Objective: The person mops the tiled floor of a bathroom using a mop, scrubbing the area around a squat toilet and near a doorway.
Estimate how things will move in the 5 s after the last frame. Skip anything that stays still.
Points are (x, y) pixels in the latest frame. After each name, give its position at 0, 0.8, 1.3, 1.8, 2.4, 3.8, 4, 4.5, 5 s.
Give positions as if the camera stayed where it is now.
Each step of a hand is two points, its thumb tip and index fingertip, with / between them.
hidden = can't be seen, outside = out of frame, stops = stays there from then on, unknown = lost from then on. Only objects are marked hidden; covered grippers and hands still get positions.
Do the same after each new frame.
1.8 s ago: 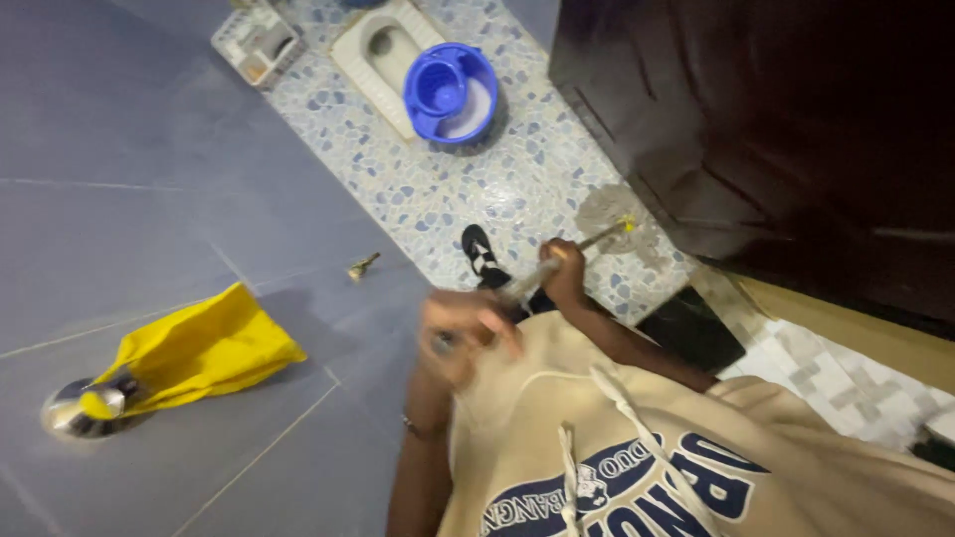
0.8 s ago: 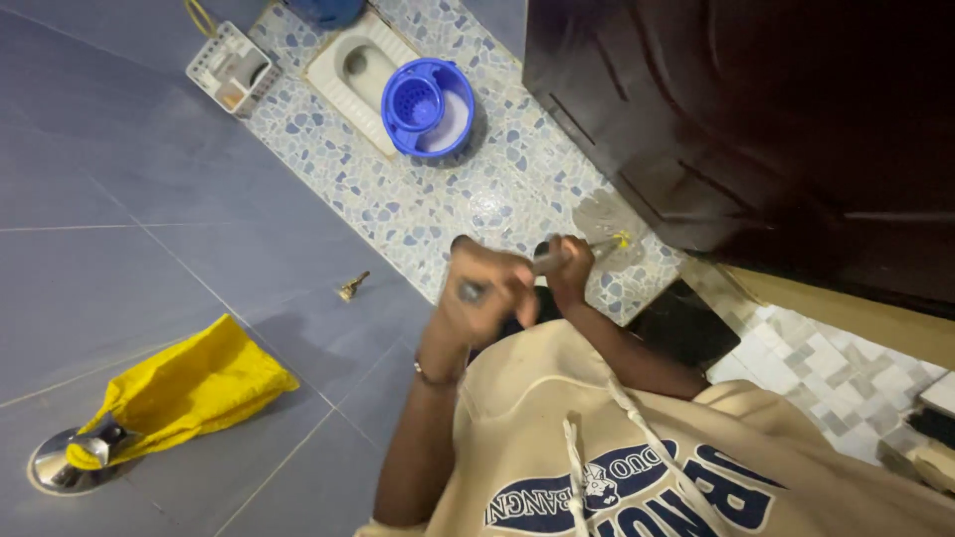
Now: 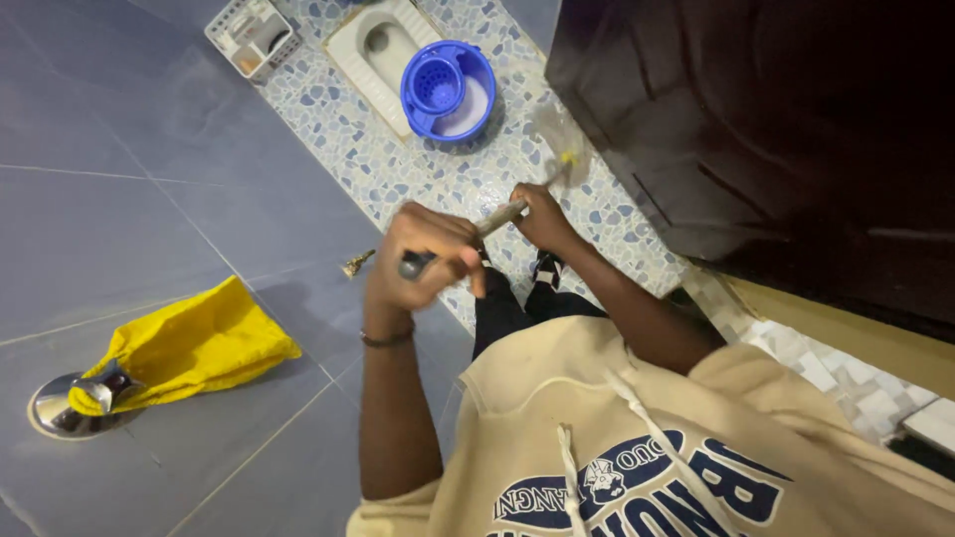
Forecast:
string mop with long handle: (503, 216) (563, 219) (493, 219) (567, 263) (499, 236) (519, 246) (552, 262) (562, 211) (514, 245)
left hand: (469, 258)/(461, 280) (611, 344)/(590, 353) (425, 224)/(434, 260) (601, 397)/(588, 400) (429, 258)/(432, 284) (440, 223)/(461, 256) (495, 248)/(494, 285) (615, 354)/(588, 356) (431, 232)/(426, 272)
right hand: (511, 215)/(518, 209) (542, 195)/(554, 203) (506, 222)/(515, 219) (553, 222)/(561, 244) (504, 237)/(513, 231) (531, 254)/(536, 252) (558, 247)/(562, 263) (540, 197)/(556, 204) (522, 251)/(531, 250)

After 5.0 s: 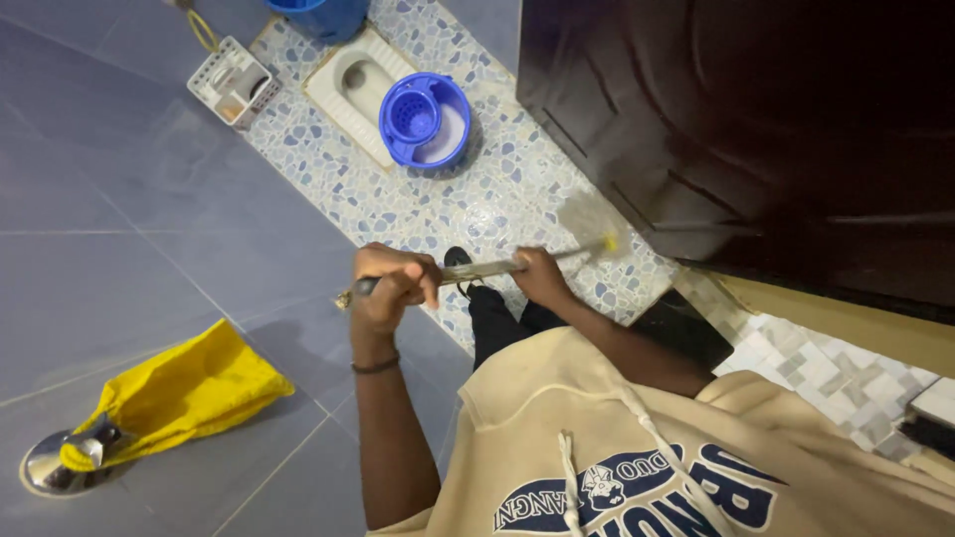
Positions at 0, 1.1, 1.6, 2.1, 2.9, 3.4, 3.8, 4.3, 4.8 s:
string mop with long handle: (500, 267) (521, 234) (524, 273) (522, 228) (518, 260) (532, 219) (510, 240) (571, 269) (516, 224)
left hand: (411, 263)/(410, 301) (508, 302)/(487, 319) (459, 308)/(466, 340) (555, 345)/(546, 347) (435, 256)/(469, 284) (538, 296)/(537, 321) (448, 236)/(481, 266) (573, 347)/(571, 349) (510, 272)/(517, 264)
right hand: (512, 270)/(521, 269) (515, 227)/(522, 225) (528, 249)/(541, 265) (507, 223)/(521, 219) (520, 243)/(533, 259) (516, 206)/(535, 209) (517, 237)/(525, 237) (559, 246)/(570, 263) (499, 214)/(518, 222)

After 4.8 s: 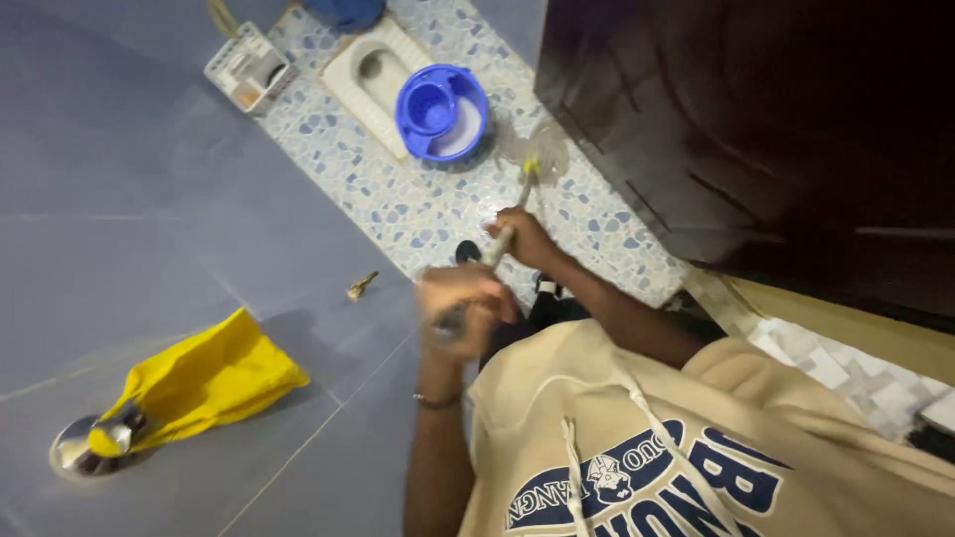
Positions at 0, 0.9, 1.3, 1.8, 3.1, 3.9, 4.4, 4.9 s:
string mop with long handle: (503, 242) (534, 262) (474, 233) (533, 286) (460, 223) (484, 259) (487, 304) (457, 354)
left hand: (492, 297)/(499, 288) (565, 353)/(561, 350) (404, 231)/(437, 262) (442, 277)/(457, 310) (371, 204)/(393, 236) (451, 312)/(480, 310) (542, 352)/(552, 353) (419, 469)/(448, 449)
right hand: (488, 229)/(507, 236) (517, 237)/(532, 251) (481, 232)/(483, 228) (539, 290)/(541, 281) (485, 233)/(500, 242) (497, 262)/(509, 253) (491, 291)/(502, 279) (479, 325)/(481, 318)

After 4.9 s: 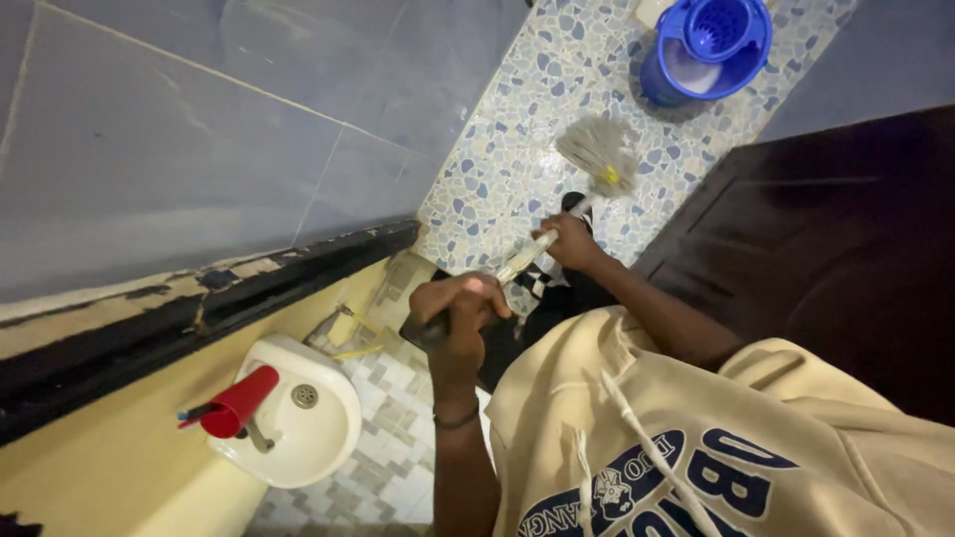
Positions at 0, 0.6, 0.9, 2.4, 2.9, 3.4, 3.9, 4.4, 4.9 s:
string mop with long handle: (537, 246) (579, 225) (585, 186) (598, 301) (593, 353) (605, 290) (662, 322) (639, 282) (650, 322)
left hand: (474, 286)/(500, 309) (583, 329)/(576, 318) (594, 279)/(586, 276) (692, 364)/(631, 330) (564, 455)/(560, 429) (745, 401)/(751, 391) (813, 381)/(778, 353) (850, 400)/(783, 330) (672, 382)/(667, 366)
right hand: (536, 239)/(544, 239) (575, 206)/(583, 222) (564, 169)/(575, 180) (579, 259)/(567, 261) (587, 294)/(578, 302) (551, 243)/(551, 250) (625, 271)/(602, 274) (591, 234)/(579, 231) (637, 275)/(611, 276)

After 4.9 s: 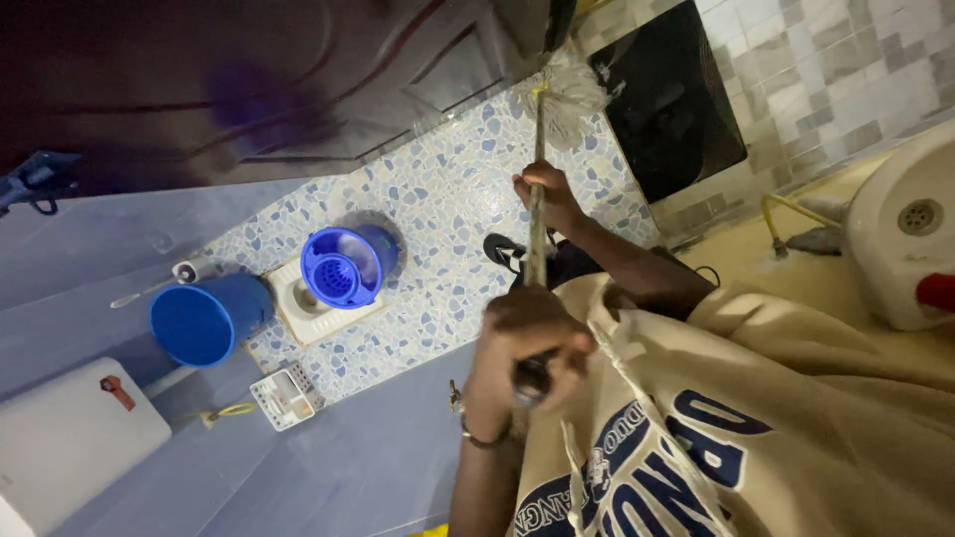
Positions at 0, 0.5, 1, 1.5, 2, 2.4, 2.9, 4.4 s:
string mop with long handle: (537, 209) (518, 252) (538, 258) (478, 267) (502, 306) (511, 237) outside (746, 29)
left hand: (573, 345)/(568, 357) (446, 260)/(466, 296) (535, 424)/(550, 419) (423, 382)/(447, 402) (459, 434)/(475, 450) (567, 309)/(570, 317) outside/(670, 6) (738, 35)/(724, 37)
right hand: (514, 179)/(536, 188) (524, 246)/(521, 241) (536, 227)/(546, 235) (483, 238)/(505, 242) (512, 271)/(530, 276) (524, 207)/(502, 195) outside outside

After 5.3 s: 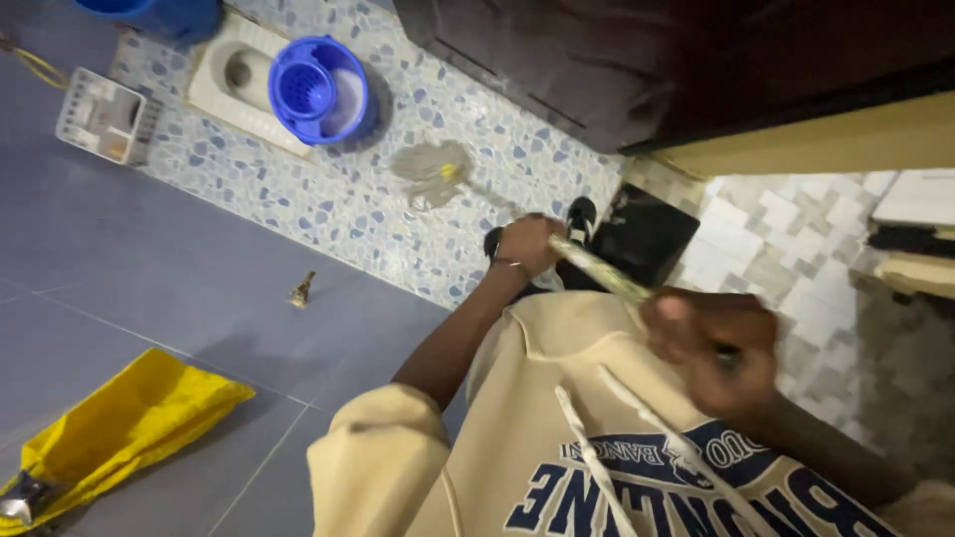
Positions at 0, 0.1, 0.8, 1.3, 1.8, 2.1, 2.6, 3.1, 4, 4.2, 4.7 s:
string mop with long handle: (571, 252) (621, 254) (531, 196) (692, 216) (595, 207) (518, 199) (542, 209) (605, 180) (573, 239) (562, 208) (526, 243)
left hand: (561, 244)/(557, 244) (618, 249)/(613, 245) (525, 190)/(519, 191) (666, 220)/(668, 206) (572, 202)/(569, 202) (507, 174)/(502, 185) (534, 203)/(528, 203) (592, 178)/(597, 167) (566, 209)/(563, 215) (564, 178)/(554, 186) (524, 242)/(510, 238)
right hand: (675, 307)/(668, 360) (735, 299)/(718, 351) (674, 220)/(650, 251) outside/(941, 302) (791, 247)/(752, 271) (651, 170)/(654, 190) (712, 174)/(714, 228) (807, 237)/(757, 257) (713, 308)/(714, 336) (652, 299)/(660, 318) (692, 218)/(684, 248)

